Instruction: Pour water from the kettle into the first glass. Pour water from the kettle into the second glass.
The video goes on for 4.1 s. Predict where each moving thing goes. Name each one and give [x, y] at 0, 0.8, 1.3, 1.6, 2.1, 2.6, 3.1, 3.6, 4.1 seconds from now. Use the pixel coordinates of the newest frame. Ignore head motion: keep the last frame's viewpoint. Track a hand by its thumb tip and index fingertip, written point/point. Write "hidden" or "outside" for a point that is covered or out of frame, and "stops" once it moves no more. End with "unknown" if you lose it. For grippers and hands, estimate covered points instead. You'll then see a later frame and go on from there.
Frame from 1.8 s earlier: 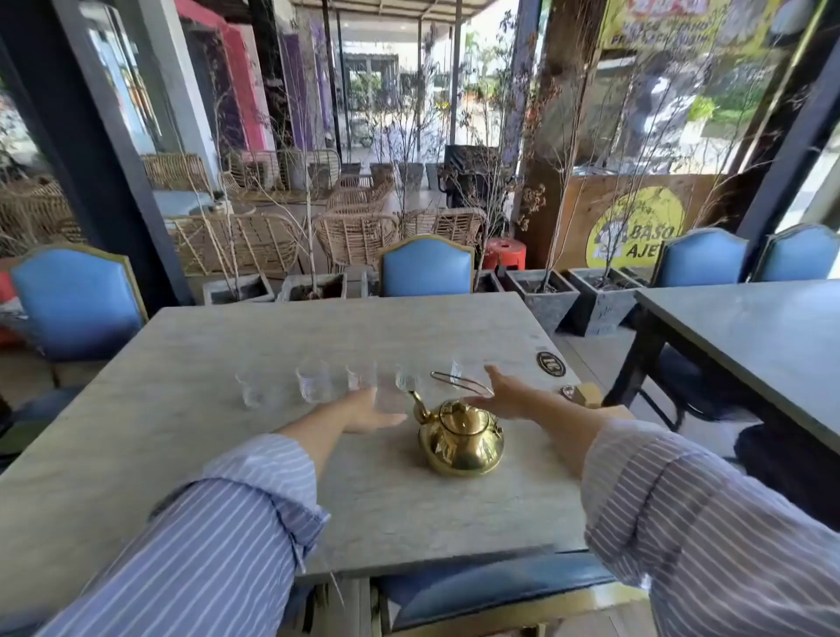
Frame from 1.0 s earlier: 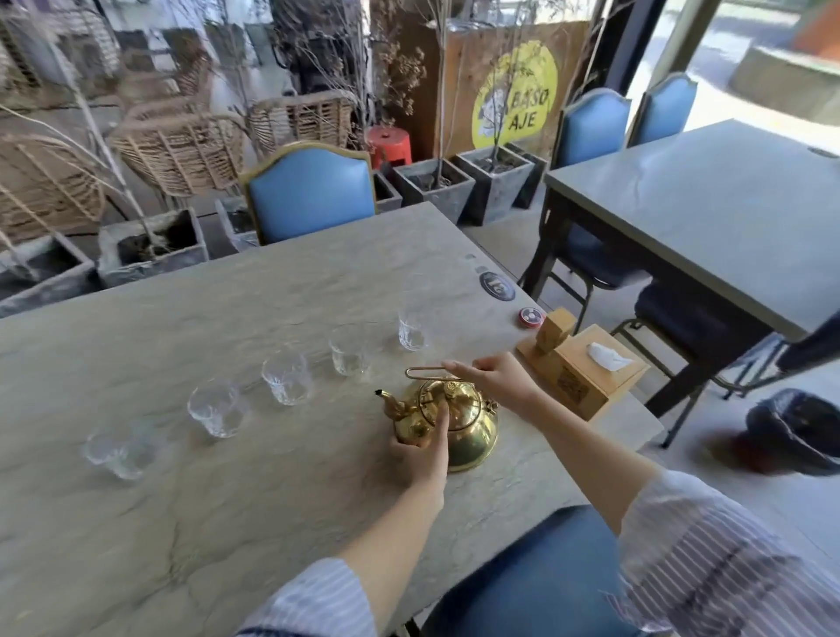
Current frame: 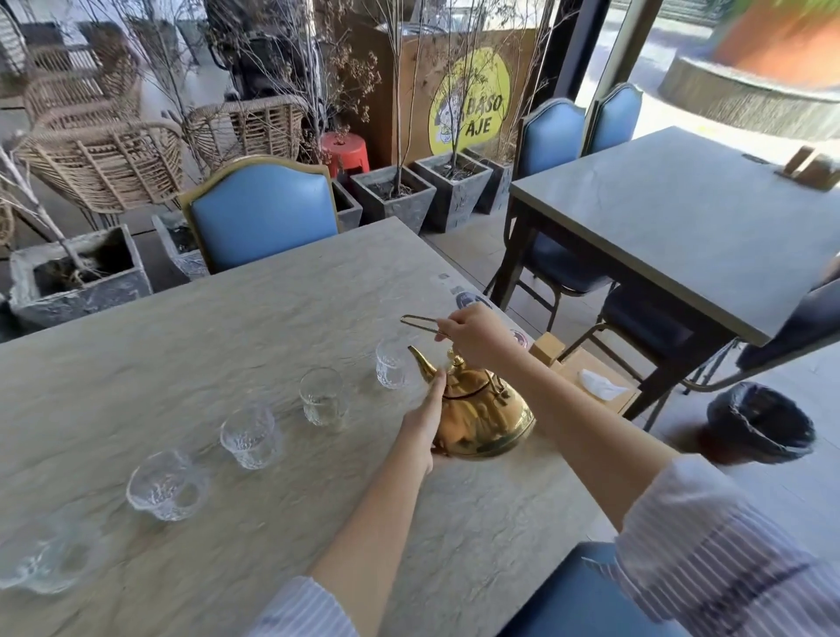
golden kettle: [478, 410] [489, 396] [498, 389] [501, 384] [494, 387] [479, 397] [442, 409] [420, 421] [429, 412]
left hand: [445, 361]/[442, 403] [450, 355]/[467, 396] [456, 346]/[480, 385] [456, 341]/[484, 381] [453, 345]/[477, 387] [449, 348]/[439, 393] [404, 369]/[391, 409] [371, 385]/[397, 426] [374, 383]/[412, 418]
right hand: [438, 317]/[435, 340] [437, 310]/[439, 322] [444, 300]/[446, 306] [444, 293]/[446, 300] [438, 291]/[442, 305] [441, 302]/[443, 316] [398, 316]/[397, 324] [354, 326]/[355, 336] [362, 318]/[358, 332]

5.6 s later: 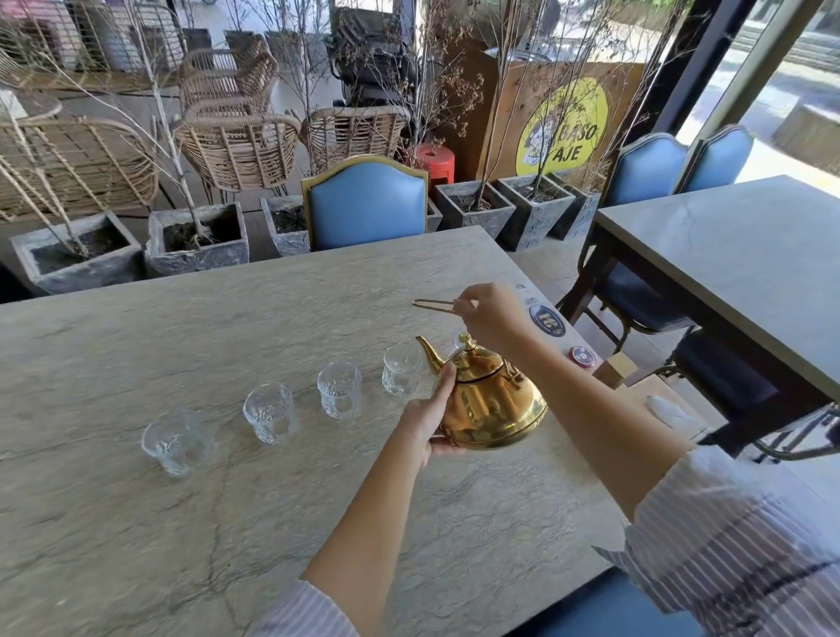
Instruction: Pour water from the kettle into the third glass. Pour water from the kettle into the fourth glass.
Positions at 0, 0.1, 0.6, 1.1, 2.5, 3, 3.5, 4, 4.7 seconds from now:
golden kettle: [488, 398] [482, 398] [451, 404] [430, 415] [445, 394] [436, 409] [404, 436] [371, 446] [357, 432]
left hand: [457, 364]/[462, 406] [456, 362]/[454, 402] [425, 369]/[419, 407] [393, 386]/[411, 426] [396, 370]/[435, 412] [394, 381]/[420, 426] [371, 402]/[371, 438] [332, 416]/[337, 455] [301, 409]/[348, 449]
right hand: [463, 300]/[458, 313] [464, 303]/[458, 315] [427, 305]/[420, 313] [385, 318]/[377, 331] [378, 298]/[388, 316] [389, 313]/[381, 327] [380, 341]/[375, 356] [327, 346]/[326, 363] [286, 339]/[293, 357]

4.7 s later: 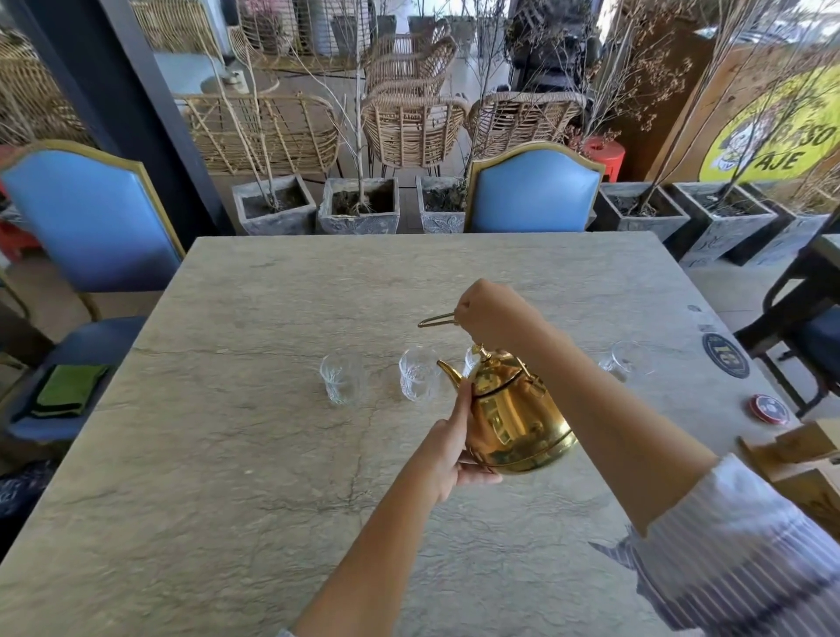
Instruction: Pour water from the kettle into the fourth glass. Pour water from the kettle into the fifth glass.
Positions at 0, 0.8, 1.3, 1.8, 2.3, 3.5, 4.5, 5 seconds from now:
golden kettle: [514, 415] [523, 400] [524, 396] [508, 411] [484, 411] [419, 385] [425, 371] [430, 370]
left hand: [471, 378]/[495, 428] [473, 369]/[509, 413] [474, 365]/[511, 409] [471, 379]/[491, 425] [451, 369]/[447, 409] [372, 370]/[407, 403] [378, 357]/[422, 388] [383, 355]/[425, 387]
right hand: [466, 310]/[467, 328] [459, 292]/[463, 305] [461, 285]/[465, 298] [471, 312]/[470, 333] [461, 306]/[466, 329] [351, 295]/[354, 307] [356, 275]/[356, 298] [363, 269]/[366, 293]

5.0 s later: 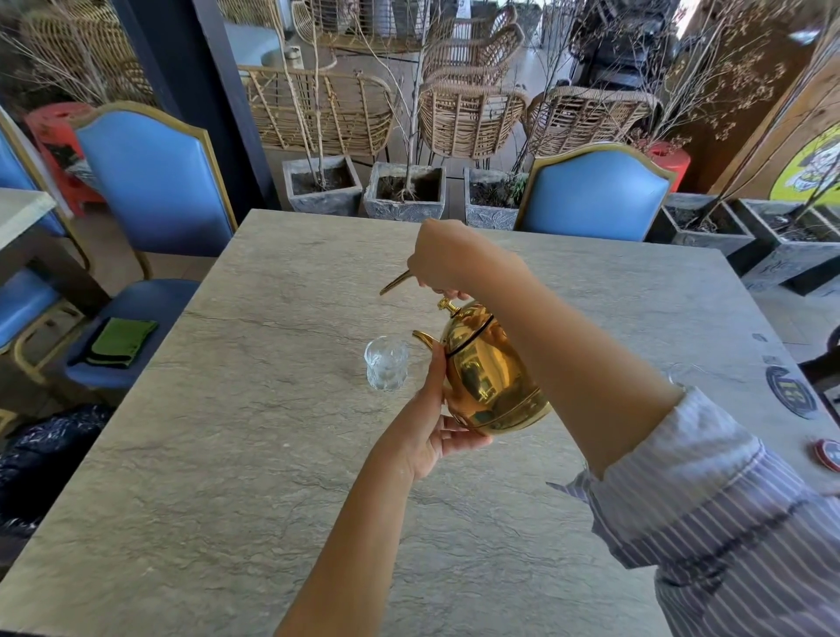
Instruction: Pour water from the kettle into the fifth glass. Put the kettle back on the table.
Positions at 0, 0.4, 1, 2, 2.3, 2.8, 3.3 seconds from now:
golden kettle: [491, 372] [489, 380] [509, 408] [703, 525] [719, 517] [717, 517] [761, 563]
left hand: [440, 350]/[477, 387] [442, 357]/[471, 393] [486, 381]/[443, 393] [700, 503]/[618, 486] [714, 492]/[636, 478] [688, 501]/[640, 482] [651, 517]/[596, 467]
right hand: [432, 259]/[432, 285] [430, 268]/[438, 283] [515, 302]/[523, 342] [777, 479]/[782, 525] [792, 471]/[805, 516] [781, 463]/[758, 481] [819, 501]/[817, 469]

